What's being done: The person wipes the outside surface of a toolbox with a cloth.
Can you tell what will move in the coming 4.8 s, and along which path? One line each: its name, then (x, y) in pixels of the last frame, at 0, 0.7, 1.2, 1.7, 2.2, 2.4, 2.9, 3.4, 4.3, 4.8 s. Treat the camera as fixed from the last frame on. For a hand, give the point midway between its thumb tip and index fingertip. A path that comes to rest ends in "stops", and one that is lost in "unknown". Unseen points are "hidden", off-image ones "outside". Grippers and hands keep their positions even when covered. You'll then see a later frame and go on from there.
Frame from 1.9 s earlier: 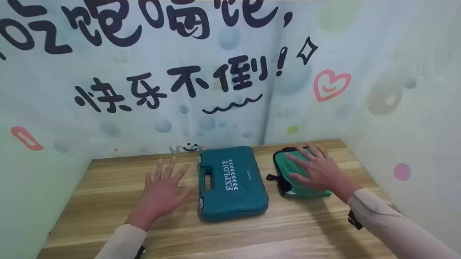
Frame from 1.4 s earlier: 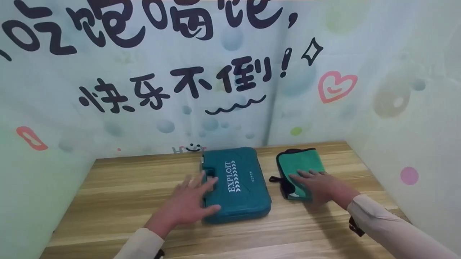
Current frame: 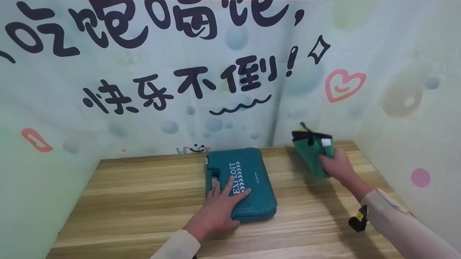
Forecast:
green cloth with black trim: (313, 153) (284, 156) (264, 158) (263, 158) (263, 158) (262, 158) (247, 159) (242, 161) (239, 162) (233, 168)
teal plastic toolbox: (241, 184) (254, 186) stops
left hand: (246, 201) (260, 203) (259, 203) (259, 202) (259, 202) (259, 203) (259, 203) (256, 203) (245, 202) (247, 206)

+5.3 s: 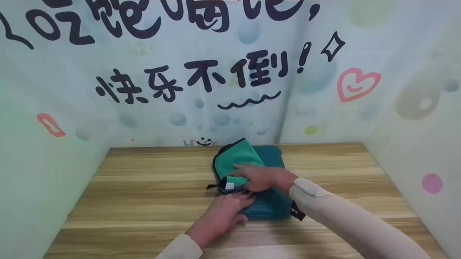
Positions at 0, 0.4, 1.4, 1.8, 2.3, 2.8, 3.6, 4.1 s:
green cloth with black trim: (237, 165) (236, 165) (262, 151) (262, 151) (265, 155) (262, 163) (258, 168) (253, 174)
left hand: (250, 203) (251, 204) (251, 202) (242, 193) (241, 192) (241, 193) (240, 195) (238, 196)
right hand: (232, 176) (232, 176) (261, 147) (261, 146) (261, 153) (257, 170) (252, 177) (248, 183)

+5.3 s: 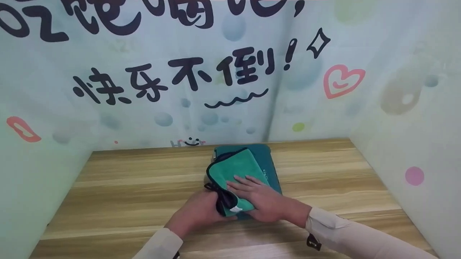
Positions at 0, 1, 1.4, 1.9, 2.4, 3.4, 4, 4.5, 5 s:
green cloth with black trim: (236, 181) (250, 175) (254, 165) (238, 182) (236, 194) (254, 161) (260, 151) (258, 145) (257, 144)
left hand: (230, 201) (229, 195) (230, 194) (231, 196) (218, 202) (230, 192) (254, 192) unknown
right hand: (231, 193) (251, 183) (252, 171) (234, 192) (235, 208) (256, 166) (256, 147) (259, 143) (258, 141)

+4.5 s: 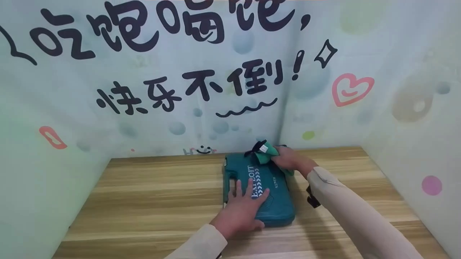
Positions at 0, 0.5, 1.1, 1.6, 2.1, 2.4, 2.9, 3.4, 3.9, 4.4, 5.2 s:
green cloth with black trim: (268, 153) (267, 152) (247, 152) (232, 155) (223, 161) (224, 160) (258, 151) (273, 149) (279, 156) (284, 167) (294, 188)
right hand: (268, 151) (268, 149) (248, 148) (234, 151) (224, 157) (225, 156) (255, 148) (272, 148) (278, 155) (280, 167) (288, 191)

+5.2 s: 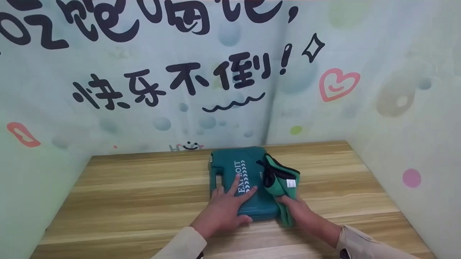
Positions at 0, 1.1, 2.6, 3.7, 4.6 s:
green cloth with black trim: (281, 184) (272, 151) (279, 176) (261, 185) (255, 197)
right hand: (275, 187) (266, 152) (272, 181) (267, 193) (255, 208)

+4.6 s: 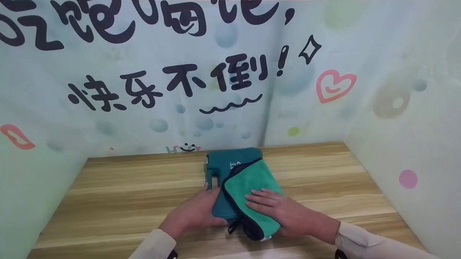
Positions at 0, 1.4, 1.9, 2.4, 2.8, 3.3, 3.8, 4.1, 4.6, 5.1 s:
green cloth with black trim: (252, 199) (227, 220) (223, 223) (223, 226) (240, 228) (270, 224) (264, 225) (241, 227) (212, 228) (212, 230)
left hand: (226, 198) (215, 198) (216, 198) unknown
right hand: (253, 210) (216, 244) (211, 244) (213, 243) (233, 247) (266, 234) (258, 242) (237, 248) (204, 248) (206, 250)

